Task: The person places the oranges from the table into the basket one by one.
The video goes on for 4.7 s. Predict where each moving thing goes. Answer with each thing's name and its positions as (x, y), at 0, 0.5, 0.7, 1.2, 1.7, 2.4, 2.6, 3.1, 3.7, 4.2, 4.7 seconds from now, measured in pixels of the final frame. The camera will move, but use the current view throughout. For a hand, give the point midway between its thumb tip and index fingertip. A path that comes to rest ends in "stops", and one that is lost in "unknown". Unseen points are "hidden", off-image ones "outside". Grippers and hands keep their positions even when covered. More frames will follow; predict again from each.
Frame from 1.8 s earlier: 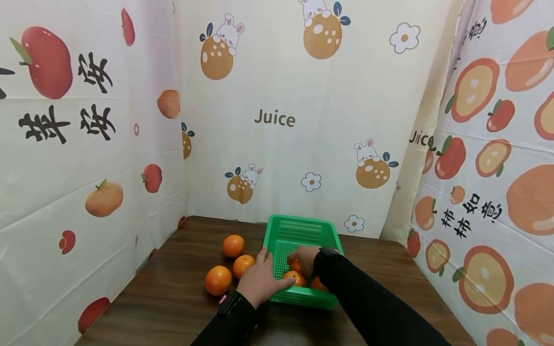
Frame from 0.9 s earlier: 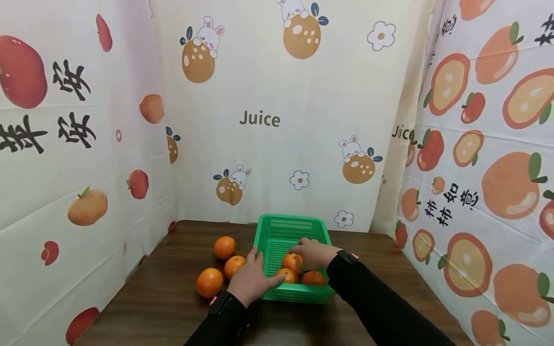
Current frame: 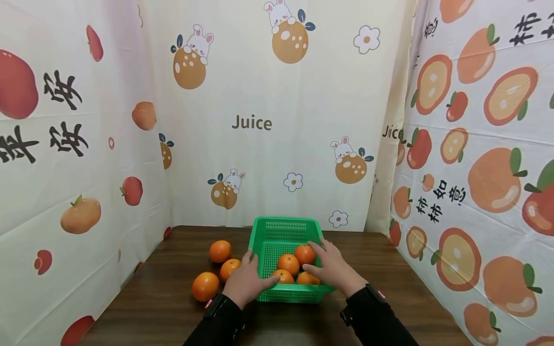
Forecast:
left hand: (267, 268) (267, 268) (267, 268) (268, 267) (267, 267) (226, 261) (216, 266) (215, 282) (220, 284) (219, 285) (218, 288)
right hand: (306, 256) (311, 265) (313, 269) stops

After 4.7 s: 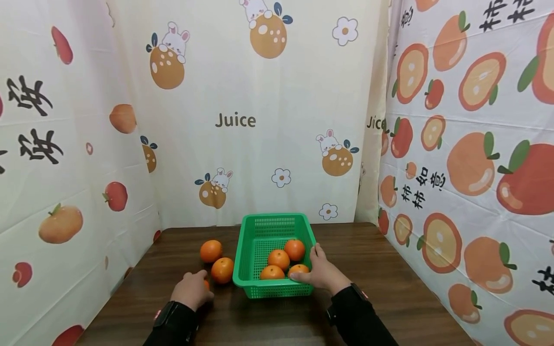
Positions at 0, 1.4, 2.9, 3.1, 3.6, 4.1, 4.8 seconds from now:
orange: (197, 286) (197, 285) (202, 271) (204, 268) (214, 262) (221, 258) (227, 252)
left hand: (208, 288) (207, 288) (212, 272) (214, 270) (223, 266) (230, 261) (235, 252)

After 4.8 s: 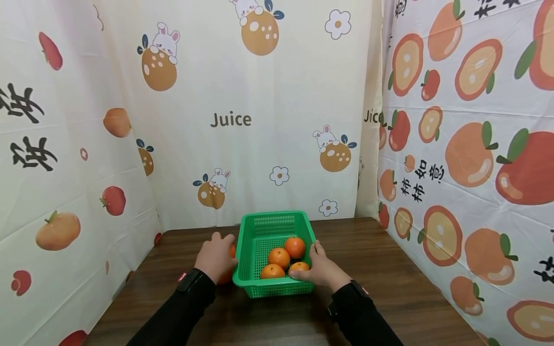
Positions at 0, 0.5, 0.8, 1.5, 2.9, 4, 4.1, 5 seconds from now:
orange: (225, 253) (232, 250) (238, 248) (249, 245) (254, 248) (257, 252) (257, 252) (257, 257)
left hand: (234, 252) (242, 252) (247, 250) (257, 249) (260, 255) (260, 259) (260, 260) (260, 265)

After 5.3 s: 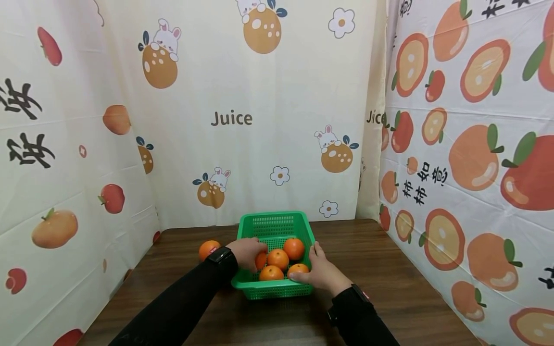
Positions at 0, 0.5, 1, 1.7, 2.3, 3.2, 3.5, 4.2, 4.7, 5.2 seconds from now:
left hand: (260, 267) (261, 268) (262, 271) (262, 270) (261, 269) (258, 262) (253, 266) (238, 255) (222, 260) (230, 268)

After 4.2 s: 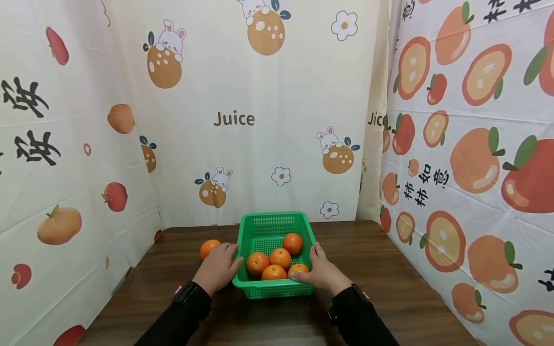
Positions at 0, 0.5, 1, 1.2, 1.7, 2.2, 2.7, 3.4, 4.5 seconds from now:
left hand: (239, 254) (223, 259) (231, 267) (232, 269) (227, 276) (225, 275) (233, 277) (229, 272) (231, 272)

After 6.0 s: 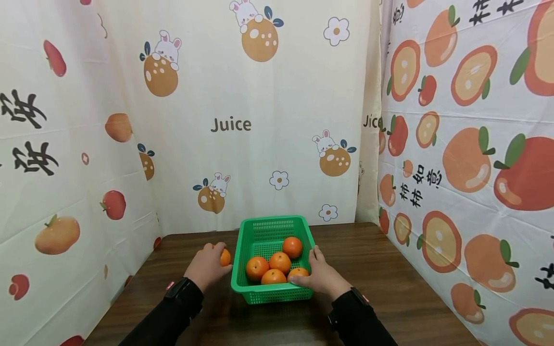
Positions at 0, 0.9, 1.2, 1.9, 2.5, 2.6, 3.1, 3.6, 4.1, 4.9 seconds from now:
orange: (221, 258) (233, 246) (239, 243) (248, 240) (252, 239) (252, 238) (254, 238) (255, 240) stops
left hand: (227, 259) (241, 247) (247, 244) (256, 244) (259, 241) (259, 240) (260, 240) stops

